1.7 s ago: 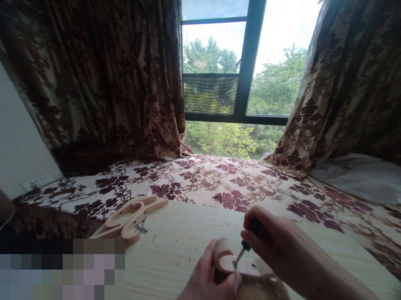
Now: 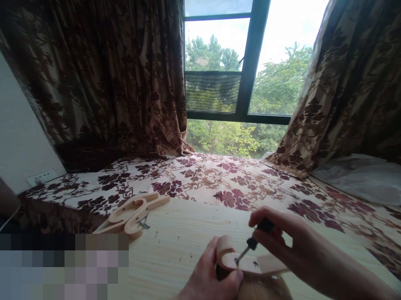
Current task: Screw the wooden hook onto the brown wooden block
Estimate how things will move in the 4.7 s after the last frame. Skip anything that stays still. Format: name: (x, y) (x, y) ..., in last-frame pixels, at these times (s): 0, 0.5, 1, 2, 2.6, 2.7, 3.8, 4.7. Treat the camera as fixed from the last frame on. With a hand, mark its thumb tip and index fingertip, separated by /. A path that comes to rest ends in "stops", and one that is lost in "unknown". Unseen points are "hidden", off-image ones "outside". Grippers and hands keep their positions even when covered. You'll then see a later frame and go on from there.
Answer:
right hand: (254, 233)/(253, 232) (252, 232)/(251, 229) (252, 234)/(254, 239) (247, 223)/(254, 234) (249, 227)/(253, 229) (250, 231)/(249, 227) (248, 225)/(253, 234) (249, 226)/(255, 238)

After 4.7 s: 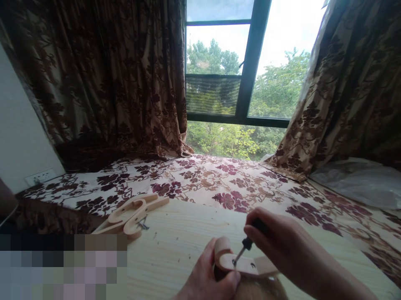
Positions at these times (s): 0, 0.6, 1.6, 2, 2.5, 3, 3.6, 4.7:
right hand: (247, 227)/(253, 239) (248, 218)/(254, 231) (248, 233)/(248, 234) (247, 226)/(253, 234) (245, 228)/(248, 233) (245, 226)/(248, 229) (248, 228)/(253, 238) (243, 222)/(251, 233)

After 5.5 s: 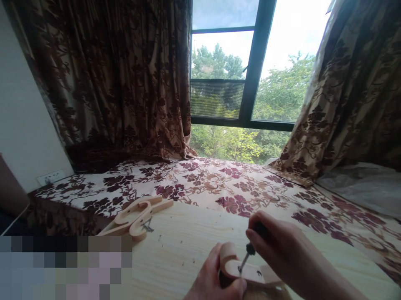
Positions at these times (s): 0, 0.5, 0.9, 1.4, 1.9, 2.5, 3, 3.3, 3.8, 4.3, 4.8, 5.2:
black-handled screwdriver: (251, 247) (253, 247) (254, 249) (254, 247) (256, 243) (256, 247) (255, 252) (256, 248) (251, 248) (250, 254) (247, 256) (253, 262)
left hand: (237, 286)/(233, 268) (237, 287)/(232, 269) (238, 285)/(234, 268) (236, 287)/(232, 269) (241, 287)/(235, 270) (238, 280)/(234, 265) (247, 291)/(235, 253) (247, 286)/(236, 257) (245, 281)/(236, 260) (242, 280)/(233, 259) (243, 284)/(237, 266) (245, 291)/(237, 267)
right hand: (249, 231)/(258, 244) (251, 233)/(259, 245) (251, 236)/(259, 249) (252, 230)/(259, 244) (253, 226)/(261, 239) (253, 230)/(261, 241) (265, 254)/(260, 259) (264, 253)/(256, 249) (259, 254)/(250, 247) (255, 249)/(252, 255) (254, 251)/(253, 259) (259, 259)/(256, 262)

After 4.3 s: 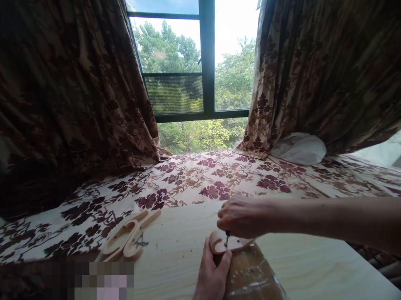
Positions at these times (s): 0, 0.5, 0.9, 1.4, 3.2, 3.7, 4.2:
black-handled screwdriver: (228, 232) (227, 234) (231, 236) (233, 236) (230, 246) stops
left hand: (227, 249)/(220, 237) (228, 252)/(223, 242) (230, 255)/(223, 242) (231, 258)/(226, 246) unknown
right hand: (231, 227)/(230, 231) (230, 229)/(231, 234) (234, 232)/(233, 235) (236, 234)/(235, 237) (234, 241)/(242, 245) (234, 238)/(235, 244) (237, 240)/(235, 240)

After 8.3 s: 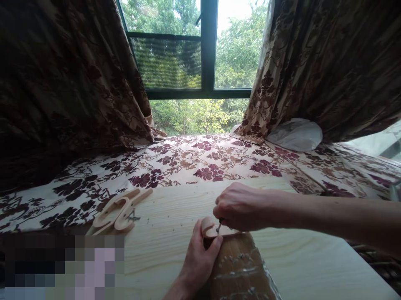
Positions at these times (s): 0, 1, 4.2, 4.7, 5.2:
right hand: (225, 218)/(230, 221) (225, 219)/(231, 225) (220, 220)/(222, 220) (224, 219)/(224, 221) (221, 221)/(221, 220)

